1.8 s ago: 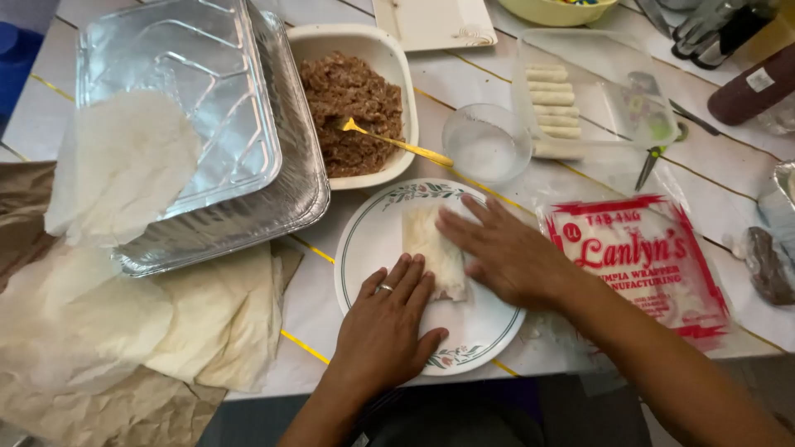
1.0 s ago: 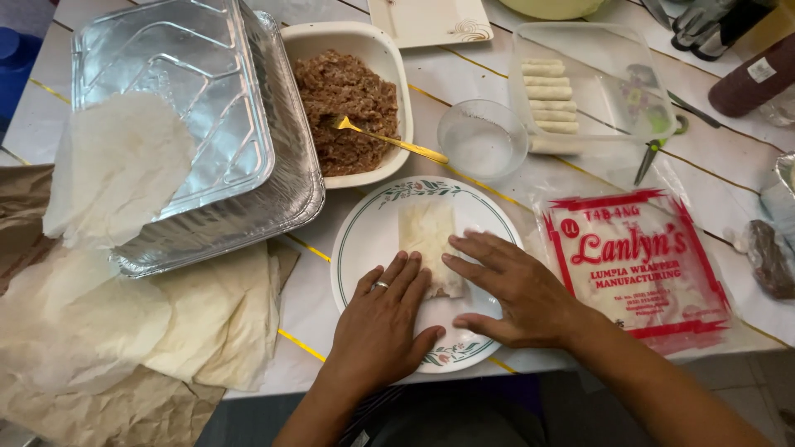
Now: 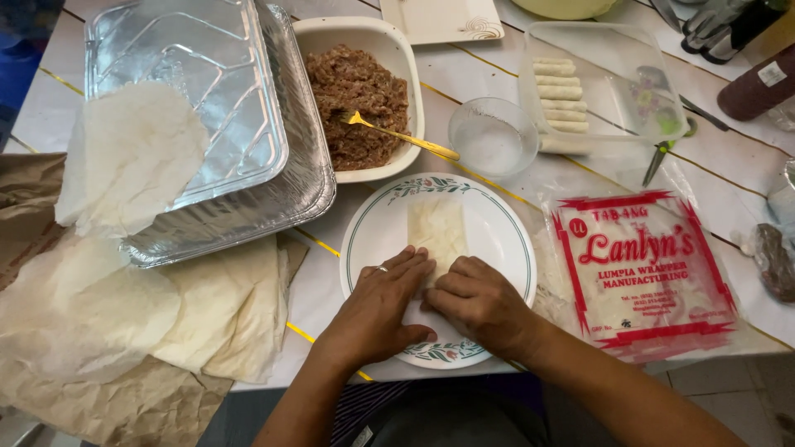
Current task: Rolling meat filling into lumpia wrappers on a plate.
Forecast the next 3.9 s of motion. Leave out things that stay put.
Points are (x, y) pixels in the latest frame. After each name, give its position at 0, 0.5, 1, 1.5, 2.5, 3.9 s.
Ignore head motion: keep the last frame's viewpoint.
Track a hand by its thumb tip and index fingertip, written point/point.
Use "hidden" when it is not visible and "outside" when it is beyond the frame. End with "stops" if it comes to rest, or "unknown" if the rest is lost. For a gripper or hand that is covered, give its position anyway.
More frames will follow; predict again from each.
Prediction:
left hand: (430, 341)/(431, 263) (430, 342)/(434, 274) (430, 342)/(435, 280) (432, 343)/(435, 274) (435, 341)/(437, 275) (432, 296)/(422, 295)
right hand: (420, 301)/(429, 297) (420, 295)/(426, 296) (416, 295)/(438, 297) (462, 303)/(472, 277) (450, 302)/(452, 281) (458, 298)/(455, 280)

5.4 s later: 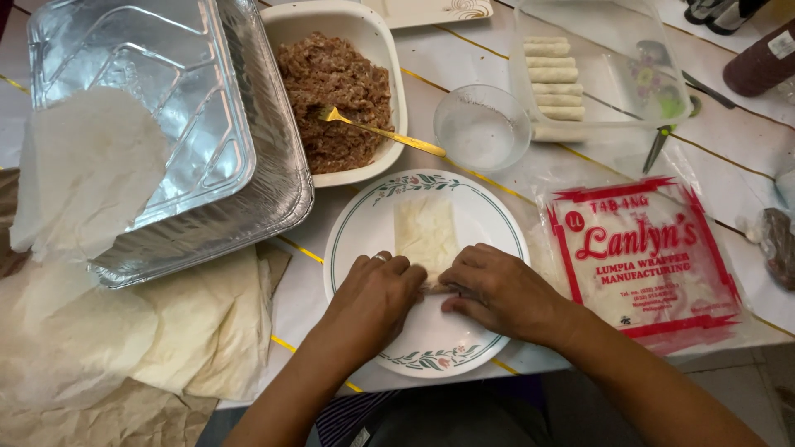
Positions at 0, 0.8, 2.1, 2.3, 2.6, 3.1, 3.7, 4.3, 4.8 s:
left hand: (416, 289)/(417, 288) (404, 283)/(413, 275) (408, 281)/(410, 275) (406, 282)/(407, 277) (406, 279)/(410, 275) (406, 278)/(410, 274) (407, 279)/(415, 267) (398, 262)/(410, 261) (399, 260)/(412, 255)
right hand: (446, 301)/(445, 285) (449, 282)/(445, 273) (454, 280)/(448, 266) (452, 277)/(446, 266) (454, 278)/(450, 263) (447, 278)/(442, 265) (447, 272)/(441, 262) (450, 260)/(439, 253) (449, 253)/(438, 252)

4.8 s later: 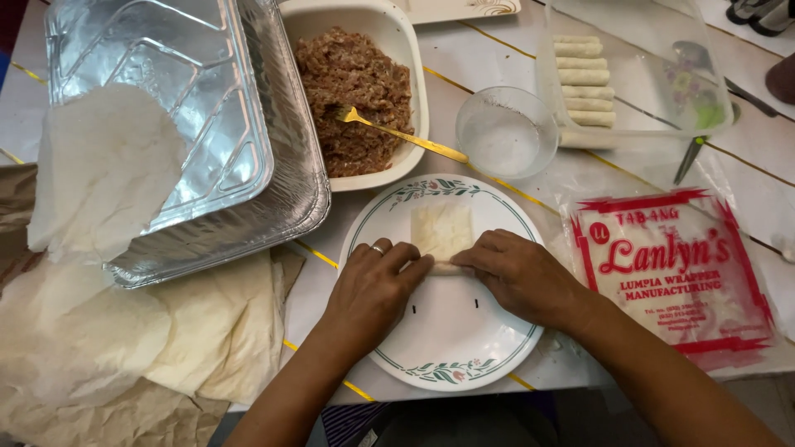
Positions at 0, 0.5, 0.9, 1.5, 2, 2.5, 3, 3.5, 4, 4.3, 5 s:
left hand: (416, 269)/(430, 264) (421, 271)/(429, 264) (420, 270)/(426, 264) (423, 269)/(429, 264) (422, 267)/(430, 258) (421, 265)/(427, 260) (421, 258)/(425, 257) (422, 255)/(427, 252) (419, 258)/(425, 253) (419, 257)/(424, 252) (421, 256)/(427, 242)
right hand: (469, 264)/(457, 262) (466, 273)/(463, 266) (467, 269)/(461, 263) (465, 269)/(459, 260) (459, 263)/(452, 254) (458, 267)/(453, 253) (463, 261)/(459, 243) (465, 263)/(459, 252) (465, 256)/(461, 250) stops

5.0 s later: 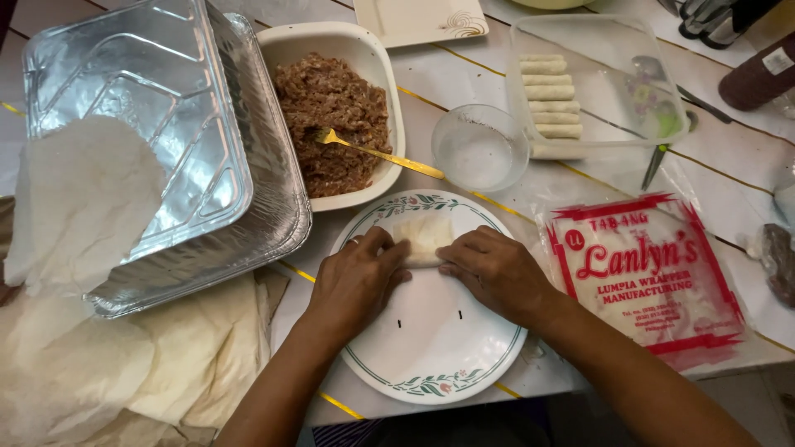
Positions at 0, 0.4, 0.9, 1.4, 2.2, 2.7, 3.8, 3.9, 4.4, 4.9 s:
left hand: (401, 271)/(407, 257) (403, 264)/(409, 259) (402, 263)/(410, 254) (400, 266)/(403, 241) (402, 256)/(408, 251) (401, 261)/(406, 226) (394, 265)/(400, 261) (394, 265)/(400, 262) (398, 262)/(406, 255) (398, 256)/(403, 250)
right hand: (443, 265)/(442, 257) (441, 264)/(441, 252) (443, 259)/(442, 234) (442, 256)/(439, 247) (444, 254)/(441, 232) (438, 244)/(434, 237) (435, 259)/(430, 246) (432, 261)/(431, 252) (430, 256)/(428, 247) (430, 253)/(430, 240)

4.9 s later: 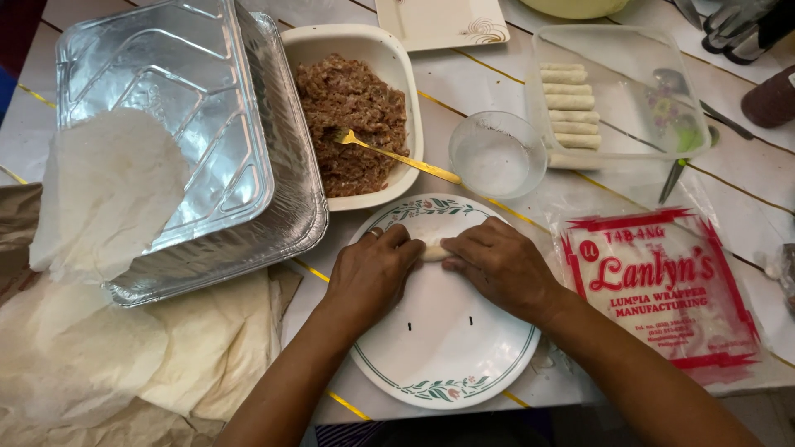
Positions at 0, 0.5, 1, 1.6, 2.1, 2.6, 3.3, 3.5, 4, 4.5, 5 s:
meat-filled lumpia wrapper: (434, 251) (431, 247) (427, 244) (433, 258) (433, 257) (438, 269) (434, 300) (434, 308) stops
left hand: (412, 259)/(418, 253) (417, 261)/(423, 243) (417, 252)/(418, 243) (418, 269)/(422, 258) (422, 267)/(425, 254) (430, 280)/(437, 256) (432, 314)/(431, 284) (435, 321)/(433, 291) (432, 322)/(431, 294) (428, 322)/(427, 291) (423, 320)/(430, 298)
right hand: (445, 257)/(445, 244) (445, 249)/(443, 239) (432, 247)/(435, 236) (438, 264)/(440, 249) (435, 269)/(437, 248) (444, 272)/(434, 259) (440, 314)/(437, 280) (443, 319)/(438, 295) (447, 334)/(452, 269) (443, 325)/(442, 301) (441, 328)/(440, 294)

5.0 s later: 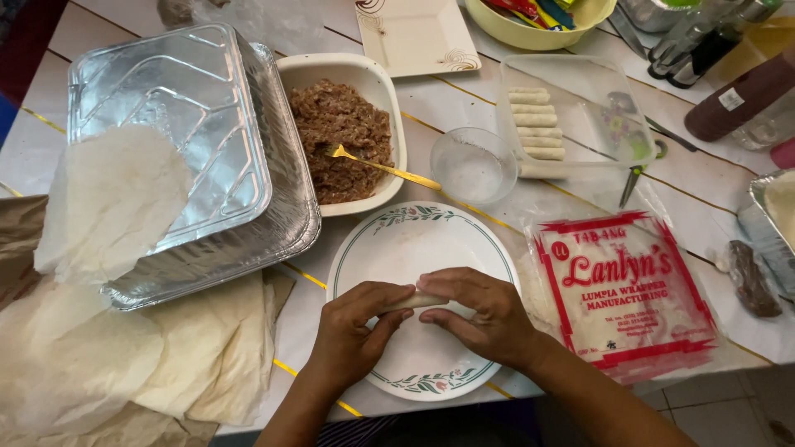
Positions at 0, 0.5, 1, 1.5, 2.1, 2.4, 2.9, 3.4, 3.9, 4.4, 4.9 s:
meat-filled lumpia wrapper: (415, 299) (412, 301) (414, 301) (413, 299) (413, 307) (411, 308) (410, 312) stops
left hand: (407, 310)/(411, 289) (406, 311)/(411, 291) (407, 309)/(409, 291) (407, 307)/(409, 291) (412, 317)/(403, 287) (405, 316)/(398, 285) (408, 321)/(399, 283) (411, 327)/(399, 282) (411, 328)/(398, 277) (409, 327)/(402, 284) (409, 322)/(402, 287)
right hand: (423, 316)/(420, 284) (443, 287)/(448, 251) (456, 219)/(469, 185) (479, 241)/(473, 234) (423, 318)/(421, 299) (418, 324)/(414, 286) (408, 314)/(414, 303) (405, 298)/(414, 309) (402, 300)/(409, 315) (421, 303)/(415, 303) (434, 297)/(423, 287)

